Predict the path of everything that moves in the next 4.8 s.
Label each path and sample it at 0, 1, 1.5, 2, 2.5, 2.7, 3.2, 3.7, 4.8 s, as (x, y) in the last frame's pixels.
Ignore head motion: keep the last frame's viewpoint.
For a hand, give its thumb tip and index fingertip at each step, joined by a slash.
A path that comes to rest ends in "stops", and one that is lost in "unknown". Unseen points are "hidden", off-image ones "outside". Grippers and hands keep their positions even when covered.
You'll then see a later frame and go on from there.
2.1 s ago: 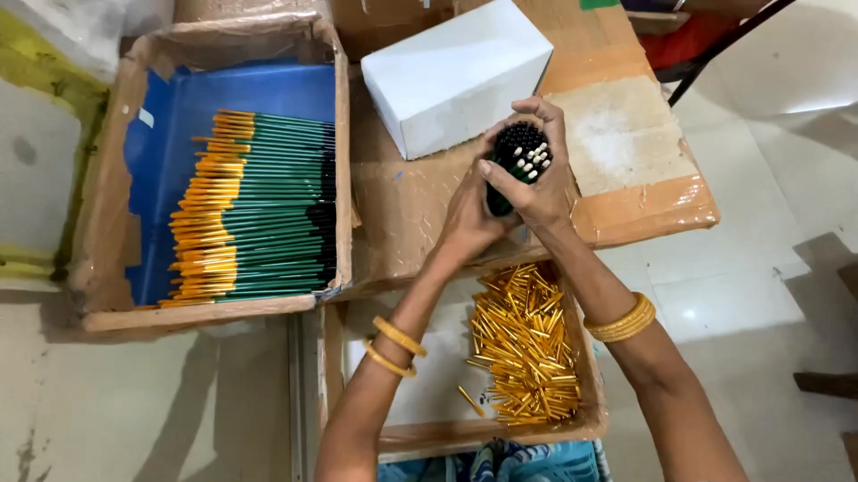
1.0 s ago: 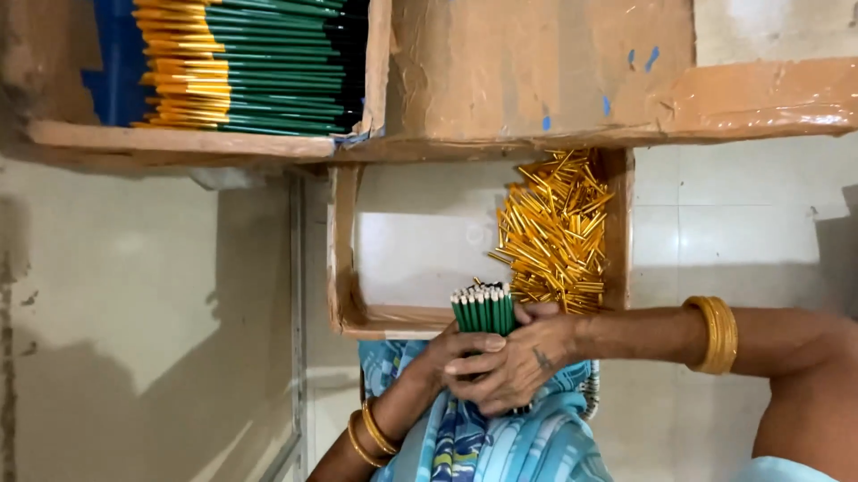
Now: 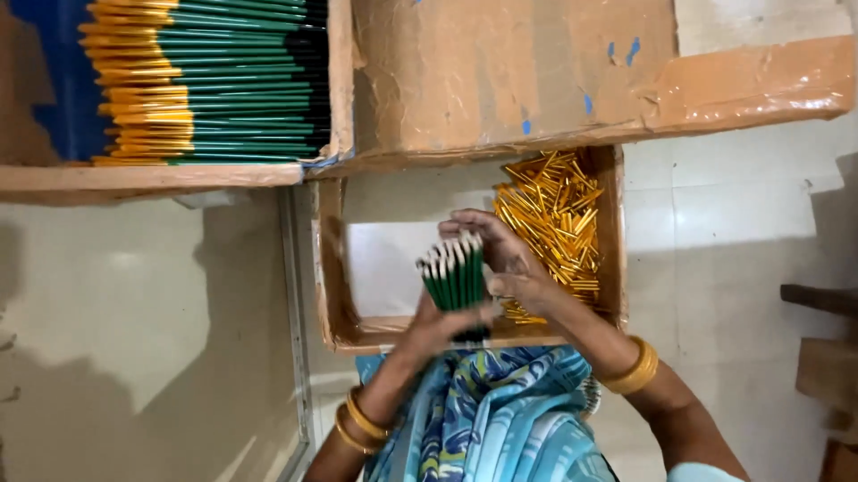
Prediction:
bundle of green brush handles: (456, 284) (485, 285) (485, 288) (406, 288) (435, 287) (447, 304) (462, 285) (462, 290) (458, 297)
left hand: (489, 312)/(489, 281) (485, 296)/(484, 277) (484, 292)/(485, 281) (421, 278)/(422, 265) (451, 278)/(452, 270) (459, 278)/(462, 273) (472, 295)/(470, 266) (462, 301)/(469, 272) (460, 304)/(472, 280)
right hand: (481, 302)/(449, 242) (488, 280)/(489, 271) (486, 284)/(485, 278) (494, 302)/(489, 286) (489, 305)/(486, 273) (486, 326)/(462, 307) (479, 283)/(477, 284) (486, 308)/(483, 282) (486, 322)/(477, 290)

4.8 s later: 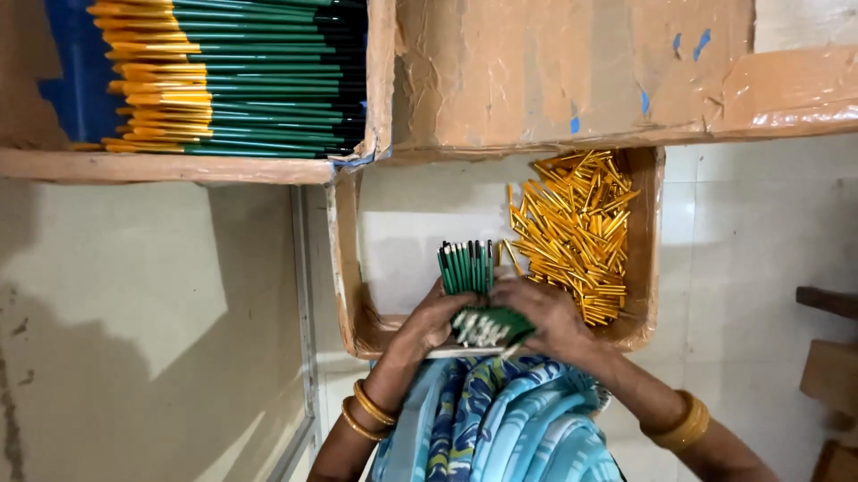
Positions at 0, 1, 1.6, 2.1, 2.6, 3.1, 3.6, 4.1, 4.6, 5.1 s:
bundle of green brush handles: (477, 297) (473, 309) (494, 287) (482, 314) (484, 287) (494, 283) (480, 321) (493, 280) (486, 333) (500, 307)
left hand: (478, 305)/(492, 279) (472, 308)/(482, 275) (483, 310)/(488, 275) (483, 297)/(494, 272) (489, 300)/(497, 268) (484, 291)/(483, 268) (480, 309)/(503, 270) (479, 306)/(484, 278) (473, 313)/(499, 271) (467, 287)/(485, 259)
right hand: (506, 326)/(499, 293) (509, 319)/(488, 303) (493, 295)/(493, 282) (512, 321)/(495, 305) (510, 294)/(505, 275) (489, 305)/(489, 282) (506, 322)/(486, 296) (487, 299)/(485, 283) (498, 338)/(481, 306) (480, 321)/(485, 289)

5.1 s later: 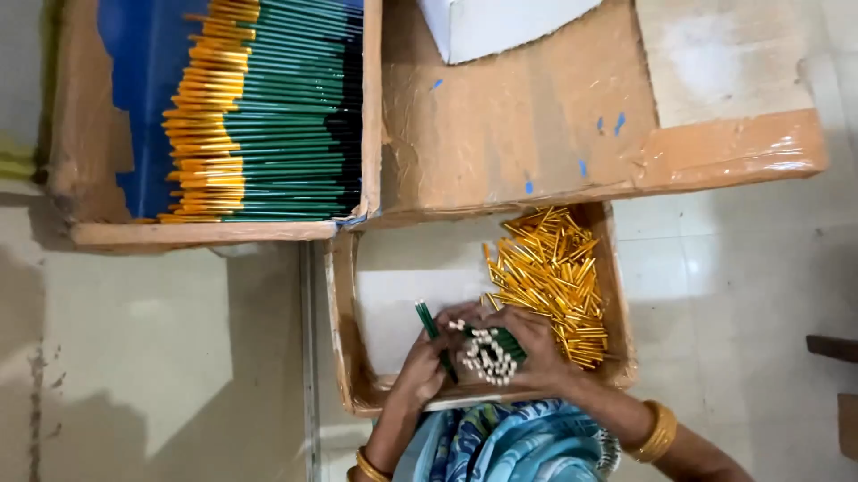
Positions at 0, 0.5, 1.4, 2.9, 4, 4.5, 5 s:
bundle of green brush handles: (493, 348) (579, 232) (556, 104) (645, 122) (636, 127) (639, 127) (681, 112)
white cardboard box: (503, 20) (503, 20) (503, 20) (503, 20) (503, 20) (503, 20) outside
left hand: (462, 331)/(477, 305) (617, 333)/(584, 161) (626, 136)/(614, 50) (580, 125)/(530, 56) (630, 168)/(626, 113) (626, 150)/(607, 125) outside
right hand: (475, 362)/(477, 330) (522, 253)/(556, 183) (520, 147)/(524, 103) (596, 114)/(628, 110) (644, 115)/(627, 109) (608, 115)/(626, 112) (646, 84)/(671, 86)

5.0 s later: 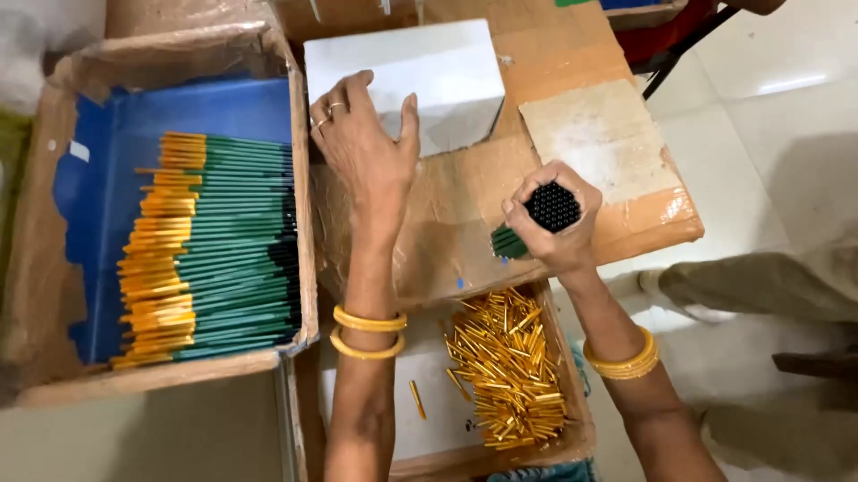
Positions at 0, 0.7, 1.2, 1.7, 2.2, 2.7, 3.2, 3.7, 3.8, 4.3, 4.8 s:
bundle of green brush handles: (539, 218) (533, 213) (533, 218) (567, 201) (542, 139) (445, 117) (442, 124) (440, 125) (442, 123) (517, 109) (634, 126)
white cardboard box: (406, 87) (445, 119) (441, 142) (388, 114) (266, 148) (163, 173) (171, 166) (167, 156) (167, 153) (403, 115) (426, 140)
left hand: (411, 103)/(368, 78) (414, 100)/(374, 97) (464, 225)/(369, 157) (389, 216)/(330, 190) (308, 307)/(324, 258) (326, 244)/(256, 264) (345, 254)/(279, 249) (333, 252)/(255, 263) (322, 260)/(260, 256) (335, 213)/(302, 165) (425, 243)/(348, 179)
right hand: (509, 201)/(526, 201) (500, 201)/(520, 194) (500, 205)/(522, 191) (554, 170)/(572, 164) (542, 96)/(561, 93) (419, 93)/(437, 90) (415, 106)/(431, 101) (412, 111)/(428, 107) (413, 109)/(429, 105) (510, 66)/(524, 60) (623, 94)/(637, 101)

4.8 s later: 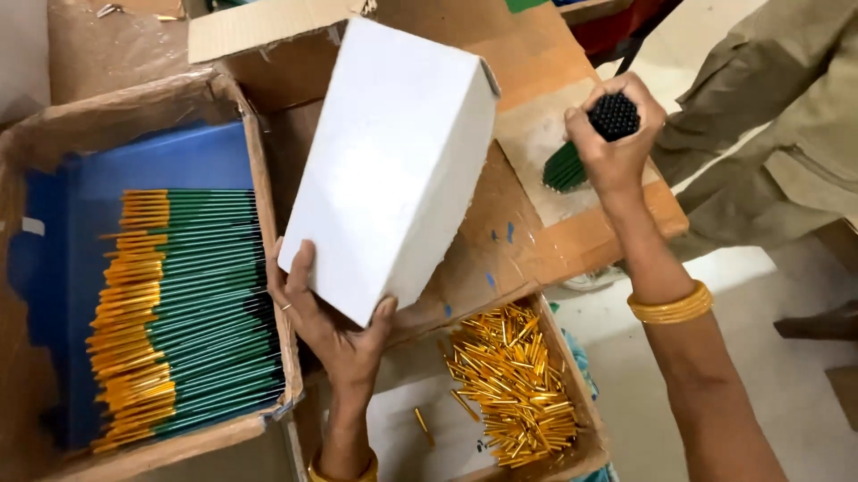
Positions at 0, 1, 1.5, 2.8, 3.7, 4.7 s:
bundle of green brush handles: (593, 138) (624, 90) (621, 120) outside outside (387, 455)
white cardboard box: (389, 171) (367, 244) stops
left hand: (393, 301)/(300, 246) (578, 290)/(566, 225) (580, 280)/(568, 229) (527, 409)/(556, 404) outside (413, 463)/(409, 453)
right hand: (576, 107)/(590, 112) (623, 42)/(637, 51) (621, 79)/(639, 89) outside (441, 429)/(410, 478) (475, 323)/(476, 332)

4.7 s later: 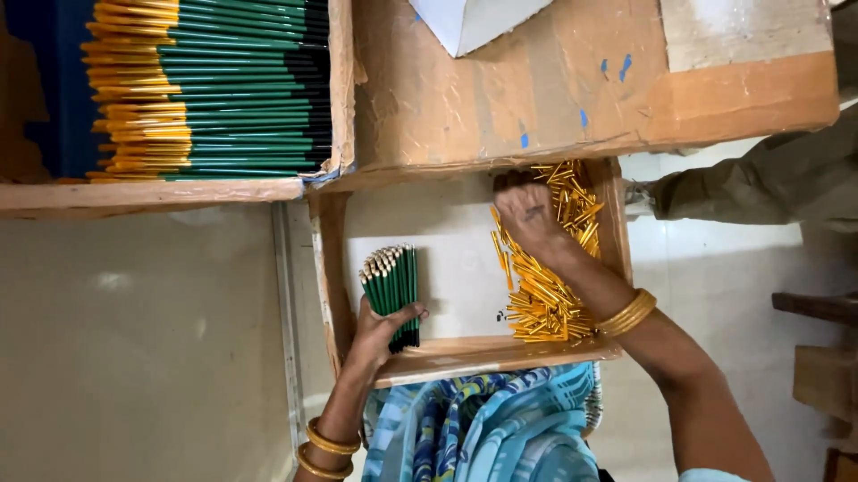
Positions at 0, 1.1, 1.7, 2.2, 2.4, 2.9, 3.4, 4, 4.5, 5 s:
bundle of green brush handles: (394, 292) (424, 305) (420, 312) (391, 304) (397, 303) (414, 308) (433, 304) (400, 315) (404, 308) (421, 308)
gold paintbrush head: hidden (486, 246) (404, 242) stops
gold paintbrush head: hidden hidden hidden hidden (502, 223) (481, 251) (474, 260) (452, 251) stops
gold paintbrush head: hidden hidden hidden hidden hidden hidden hidden hidden (492, 242) (488, 262)
left hand: (418, 307)/(415, 298) (450, 330)/(448, 306) (423, 321)/(417, 296) (417, 321)/(407, 318) (426, 319)/(418, 294) (441, 334)/(442, 313) (447, 323)/(445, 291) (427, 335)/(422, 326) (435, 328)/(429, 305) (449, 336)/(448, 315)
right hand: (513, 203)/(512, 212) (493, 241)/(486, 242) (481, 246)/(478, 249) (517, 205)/(519, 192) (492, 232)/(493, 227) (484, 244)/(479, 253) (469, 260)/(474, 269) (481, 259)/(500, 254) (488, 245)/(487, 241) (490, 253)/(486, 258)

